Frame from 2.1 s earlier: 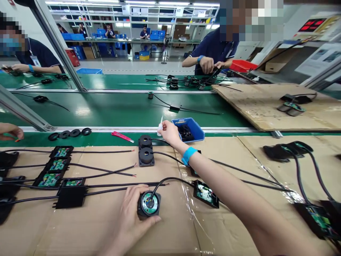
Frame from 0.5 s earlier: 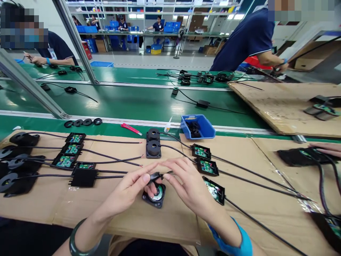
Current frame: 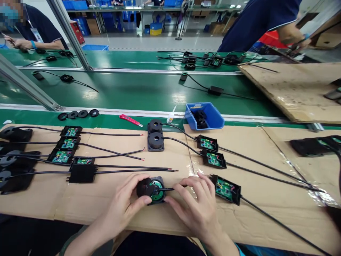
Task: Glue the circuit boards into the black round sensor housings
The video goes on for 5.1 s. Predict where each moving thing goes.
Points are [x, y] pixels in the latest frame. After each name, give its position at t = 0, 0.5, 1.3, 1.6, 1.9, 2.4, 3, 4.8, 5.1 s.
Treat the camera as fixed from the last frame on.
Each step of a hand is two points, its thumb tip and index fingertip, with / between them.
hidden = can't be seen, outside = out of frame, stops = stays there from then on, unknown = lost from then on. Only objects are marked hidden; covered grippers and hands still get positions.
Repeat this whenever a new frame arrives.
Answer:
black ring cap: [145, 188] [154, 188] [156, 187] [156, 188] [158, 189] [154, 190] [154, 191] [151, 191] [153, 195]
left hand: [150, 195]/[151, 178] [155, 197]/[158, 183] [159, 197]/[163, 191] [161, 196]/[163, 191] [168, 201]/[162, 198] [156, 196]/[160, 198] [161, 205]/[154, 183] [162, 197]/[162, 197] [158, 198]/[162, 196]
right hand: [168, 191]/[173, 188] [174, 188]/[173, 185] [177, 188]/[173, 185] [178, 189]/[173, 185] [185, 196]/[177, 190] [169, 210]/[160, 195] [163, 212]/[156, 198] unknown

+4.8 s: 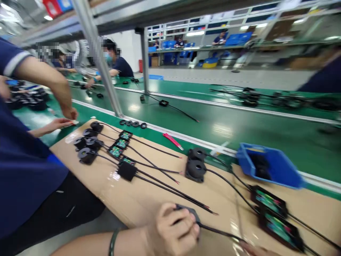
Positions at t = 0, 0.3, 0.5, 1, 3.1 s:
black ring cap: [184, 215] [190, 222] [192, 223] [193, 196] [79, 144]
black sensor housing with wired box: [186, 218] [183, 221] [182, 220] [183, 194] [90, 145]
left hand: [196, 229]/[196, 230] [192, 227]/[197, 229] [191, 226]/[198, 228] [191, 205]/[197, 200] [95, 160]/[89, 142]

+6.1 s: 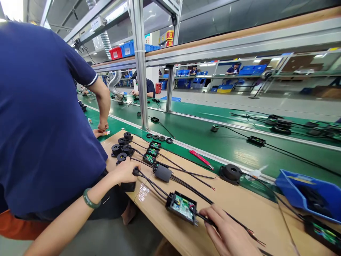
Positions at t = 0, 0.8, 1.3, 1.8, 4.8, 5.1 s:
black sensor housing with wired box: [128, 181] [129, 169] stops
black sensor housing with wired box: [231, 174] [231, 174] [234, 171] [188, 143] hidden hidden
left hand: [134, 177]/[140, 170] [132, 173]/[131, 152] [239, 178]/[240, 163] [190, 147]/[188, 140] unknown
right hand: [209, 219]/[198, 218] [217, 205]/[210, 193] outside [262, 199]/[251, 193] unknown

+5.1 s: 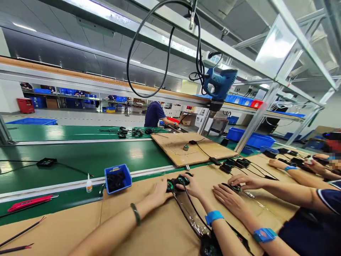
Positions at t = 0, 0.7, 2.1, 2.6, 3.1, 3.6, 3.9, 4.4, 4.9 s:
small white glue bottle: [89, 185] [89, 185] [93, 186] [73, 230] outside outside outside outside outside
black sensor housing with wired box: [170, 189] [123, 213] outside outside outside outside outside outside outside
black sensor housing with wired box: [180, 181] [142, 201] stops
black sensor housing with wired box: [185, 180] [149, 187] stops
right hand: [177, 180]/[178, 175] outside/[167, 248] [86, 184]/[90, 180] [75, 230]/[78, 225] [91, 243]/[90, 245] outside outside outside unknown

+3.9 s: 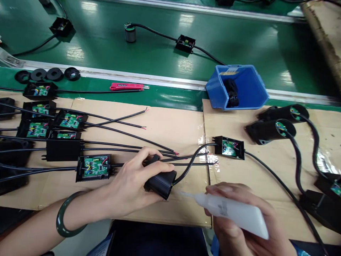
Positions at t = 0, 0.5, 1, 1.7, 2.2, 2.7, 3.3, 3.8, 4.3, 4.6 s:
small white glue bottle: [230, 212] [221, 217] [222, 222] [222, 229] [222, 225] [225, 223] [266, 225] [240, 228] [211, 231] [231, 224]
left hand: [164, 191]/[173, 170] [164, 186]/[174, 170] [164, 187]/[175, 171] [164, 187]/[175, 171] [163, 186]/[175, 171] [164, 188]/[175, 171] [174, 204]/[170, 168] [180, 228]/[164, 177] [182, 231]/[163, 178] [179, 233]/[164, 175]
right hand: [221, 214]/[224, 194] [206, 216]/[211, 197] unknown

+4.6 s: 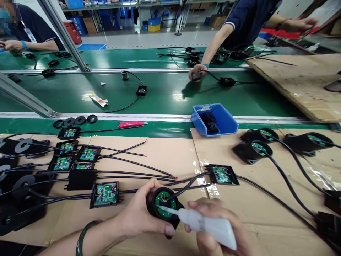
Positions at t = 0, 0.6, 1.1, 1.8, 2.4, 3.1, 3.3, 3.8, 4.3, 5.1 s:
small white glue bottle: [205, 224] [179, 121] [173, 120] stops
black sensor housing with wired box: [163, 205] [173, 213] [168, 209] [169, 207] [170, 206] [172, 209] [172, 206] [174, 204] [175, 203] [171, 200]
black ring cap: hidden hidden hidden hidden [199, 197] [165, 207] [170, 206] [173, 204] [174, 204] [169, 201]
left hand: [178, 249]/[165, 198] [187, 238]/[177, 203] [169, 219]/[178, 196] [171, 220]/[176, 192] [175, 226]/[176, 191] [168, 217]/[170, 209] [175, 220]/[175, 212] [185, 219]/[182, 210] [182, 213]/[182, 209] [179, 215]/[176, 220]
right hand: [205, 226]/[203, 211] [174, 120]/[175, 118] [184, 124]/[183, 119] [215, 123]/[217, 124] [202, 189]/[197, 193] [190, 191]/[187, 192] [191, 194]/[191, 196] [193, 193]/[194, 198] [193, 193]/[194, 198] [193, 226]/[180, 223]

